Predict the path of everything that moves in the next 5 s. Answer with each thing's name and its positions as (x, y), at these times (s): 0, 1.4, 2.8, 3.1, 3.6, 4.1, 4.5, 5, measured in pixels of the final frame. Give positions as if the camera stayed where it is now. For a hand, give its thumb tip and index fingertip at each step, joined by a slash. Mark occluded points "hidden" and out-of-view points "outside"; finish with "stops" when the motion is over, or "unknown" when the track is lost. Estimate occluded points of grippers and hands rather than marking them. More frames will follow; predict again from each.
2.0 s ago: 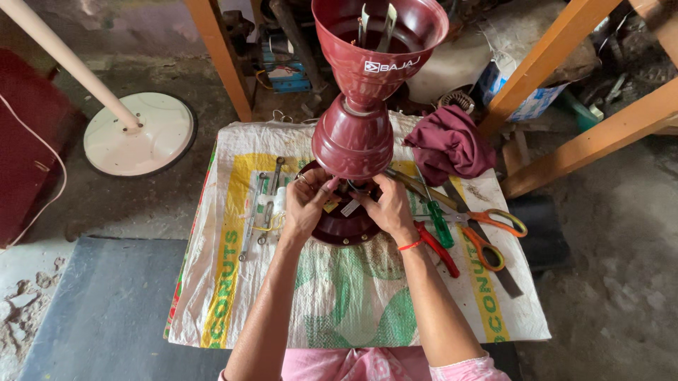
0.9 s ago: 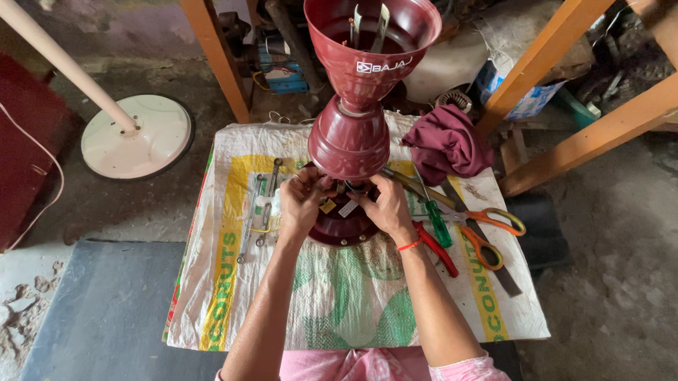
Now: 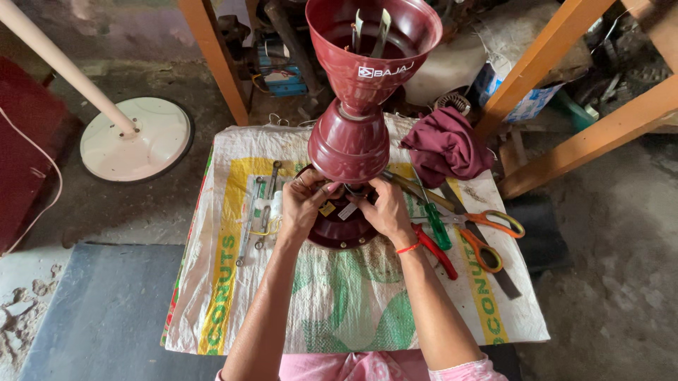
small metal bolt: hidden hidden (360, 204) (357, 203) (359, 205) (359, 205) (355, 200) (328, 184)
left hand: (334, 184)/(334, 173) (325, 191)/(326, 185) (344, 198)/(344, 198) (346, 199)/(347, 198) (345, 198)/(346, 197) (345, 199)/(344, 196) (338, 196)/(340, 191) (315, 183)/(313, 178)
right hand: (350, 197)/(355, 180) (364, 196)/(362, 182) (350, 212)/(350, 201) (355, 210)/(355, 201) (356, 210)/(354, 200) (355, 209)/(356, 201) (356, 206)/(354, 195) (372, 180)/(375, 176)

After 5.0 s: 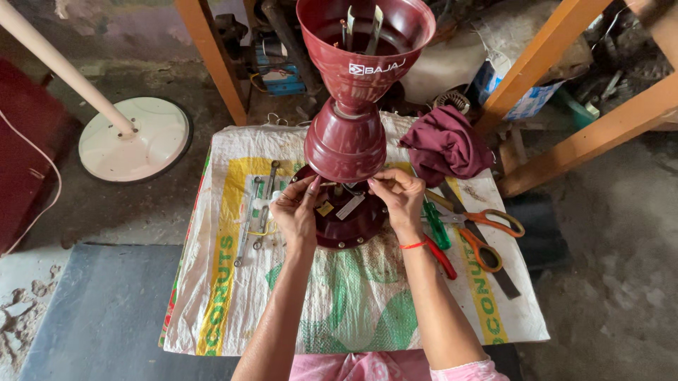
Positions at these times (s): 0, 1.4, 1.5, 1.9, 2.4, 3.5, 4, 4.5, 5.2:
red-handled pliers: (436, 252) (436, 252) (436, 252) (436, 252) (436, 252) (436, 252) (436, 252) (436, 252) (416, 244)
left hand: (314, 182)/(313, 178) (318, 176)/(318, 173) (322, 178)/(321, 176) (325, 176)/(326, 174) (329, 177)/(334, 177) (339, 193)/(338, 172) stops
right hand: (372, 180)/(374, 176) (363, 184)/(366, 180) (363, 184)/(365, 181) (362, 186)/(363, 181) (366, 182)/(366, 178) (350, 183)/(350, 171) (351, 183)/(352, 174) (368, 176)/(368, 171) (399, 199)/(398, 191)

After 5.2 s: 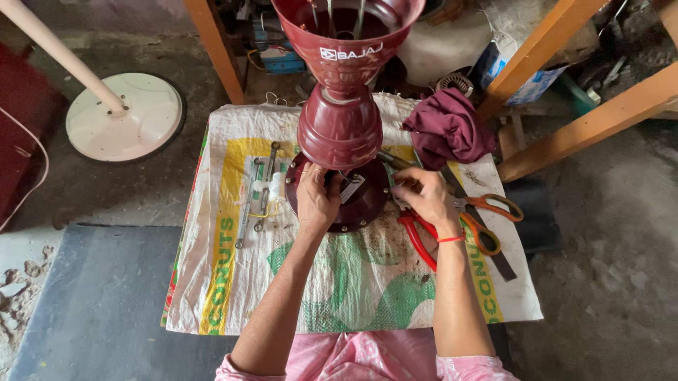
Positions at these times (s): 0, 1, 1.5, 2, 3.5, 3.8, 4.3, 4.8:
maroon Bajaj ceiling fan assembly: (340, 122) (339, 120) (338, 125) (333, 107) (348, 113) (349, 116) (341, 119) (344, 120)
red-handled pliers: (417, 231) (444, 243) stops
left hand: (336, 176)/(336, 158) (337, 175)/(336, 156) (340, 176)/(338, 162) (334, 171)/(328, 146) (341, 174)/(338, 152) (342, 175)/(341, 152) (340, 186)/(331, 153) (321, 181)/(316, 152)
right hand: (398, 185)/(398, 176) (392, 189)/(395, 177) (363, 187)/(369, 159) (368, 215)/(378, 187) (392, 208)/(398, 192) (399, 197)/(399, 184) (422, 193)/(424, 182) (410, 193)/(416, 184)

